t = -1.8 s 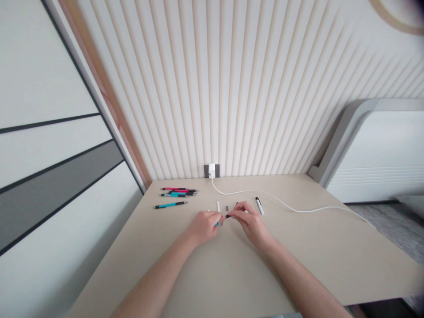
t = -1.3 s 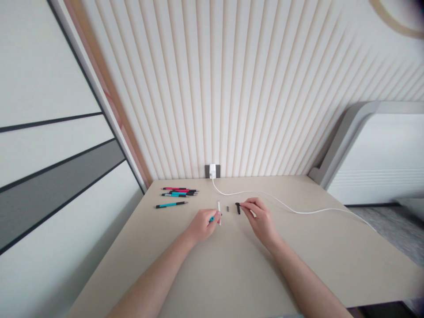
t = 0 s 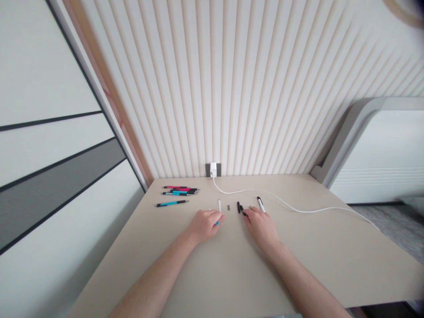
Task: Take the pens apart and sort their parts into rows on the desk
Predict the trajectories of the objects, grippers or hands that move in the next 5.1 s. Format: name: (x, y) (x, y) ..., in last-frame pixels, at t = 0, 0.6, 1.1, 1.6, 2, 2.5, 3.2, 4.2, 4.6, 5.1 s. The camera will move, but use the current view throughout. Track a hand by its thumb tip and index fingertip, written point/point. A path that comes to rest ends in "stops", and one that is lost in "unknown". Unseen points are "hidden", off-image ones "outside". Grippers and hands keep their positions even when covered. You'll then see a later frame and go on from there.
left hand: (222, 218)/(219, 224) (223, 219)/(219, 225) (224, 219)/(220, 225) (224, 219)/(220, 225) (224, 219)/(220, 224) (224, 219)/(220, 225) (224, 219)/(220, 225) (227, 222)/(223, 221) (226, 221)/(226, 219) (221, 216)/(224, 214)
right hand: (248, 216)/(243, 214) (244, 211)/(240, 208) (238, 212)/(236, 209) (239, 213)/(236, 206) (238, 213)/(236, 210) (239, 215)/(235, 207) (239, 214)/(237, 210) (231, 218)/(224, 217) (231, 218)/(226, 219) (253, 202)/(247, 198)

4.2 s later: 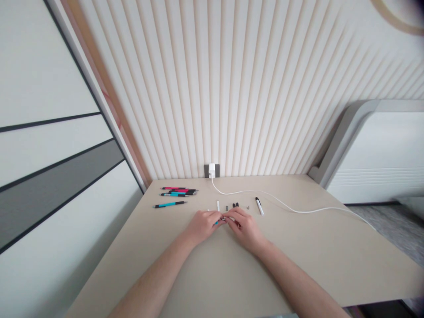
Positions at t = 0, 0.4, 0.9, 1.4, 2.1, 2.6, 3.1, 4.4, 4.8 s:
blue pen barrel: (217, 223) (216, 224) (215, 219) (213, 216) (213, 216) (218, 221) (224, 220) (232, 214) (232, 212)
left hand: (225, 223)/(221, 222) (224, 222)/(224, 220) (220, 217)/(223, 215) (216, 213)/(219, 213) (220, 215)/(220, 219) (222, 224)/(224, 226) (215, 215)/(222, 214) (231, 222)/(233, 223) (230, 220)/(231, 222)
right hand: (229, 219)/(223, 218) (229, 219)/(224, 220) (251, 203)/(245, 199) (253, 210)/(251, 209) (242, 209)/(239, 206) (223, 226)/(220, 215) (225, 223)/(223, 221) (237, 207)/(235, 208) (239, 205)/(236, 205)

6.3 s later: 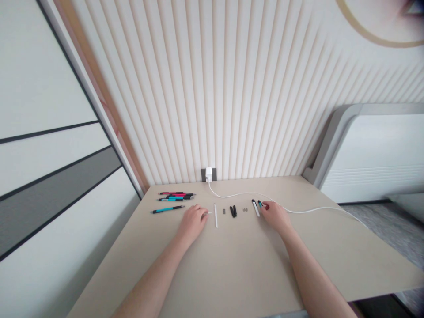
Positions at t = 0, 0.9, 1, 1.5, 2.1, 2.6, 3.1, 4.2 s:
blue pen barrel: (261, 205) (257, 208) (257, 207) (256, 209) (256, 211) stops
blue click pen: (168, 209) (168, 209) (168, 209) (168, 209) (173, 214) (218, 220) (215, 224) (215, 225)
black pen grip: (178, 208) (178, 208) (178, 208) (178, 208) (178, 209) (223, 219) (221, 224) (223, 225)
left hand: (207, 215)/(209, 214) (208, 213)/(210, 216) (208, 213)/(209, 216) (186, 208)/(190, 204) (170, 212)/(173, 210) (217, 223)/(222, 219) (217, 228)/(218, 225) (217, 229)/(216, 226)
right hand: (264, 207)/(261, 206) (256, 209)/(255, 206) (255, 210)/(254, 206) (254, 211)/(253, 206) (249, 209)/(244, 207) (227, 217)/(224, 223) (226, 219)/(226, 235) (226, 226)/(226, 226)

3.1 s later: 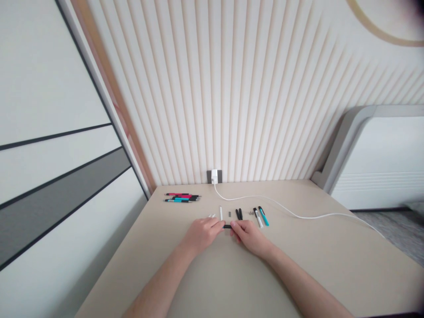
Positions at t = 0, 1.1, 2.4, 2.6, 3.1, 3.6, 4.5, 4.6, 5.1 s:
right hand: (232, 222)/(232, 238) (232, 229)/(231, 229) (237, 219)/(239, 222) (246, 213)/(247, 218) (249, 210)/(246, 211) stops

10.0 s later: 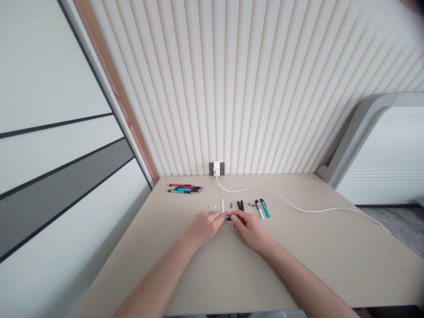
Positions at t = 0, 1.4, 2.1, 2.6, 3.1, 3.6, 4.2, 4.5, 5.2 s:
blue click pen: (225, 219) (218, 213) (214, 209) (214, 209) (215, 209) (215, 209) (216, 209) (216, 209) (219, 211)
black pen grip: (229, 218) (242, 210) (252, 202) (250, 204) (249, 209) (248, 213) (245, 207) stops
left hand: (227, 223)/(226, 217) (218, 216)/(223, 214) (215, 209)/(217, 211) (215, 210)/(217, 211) (216, 210)/(218, 211) (216, 211)/(219, 211) (216, 212)/(219, 212) (217, 211)/(219, 212) (219, 214)/(222, 215)
right hand: (232, 218)/(227, 219) (240, 210)/(237, 211) (251, 204)/(248, 201) (251, 205)/(249, 199) (248, 210)/(248, 209) (249, 216)/(247, 214) (248, 212)/(246, 209) (249, 212)/(246, 211) (239, 209)/(238, 205)

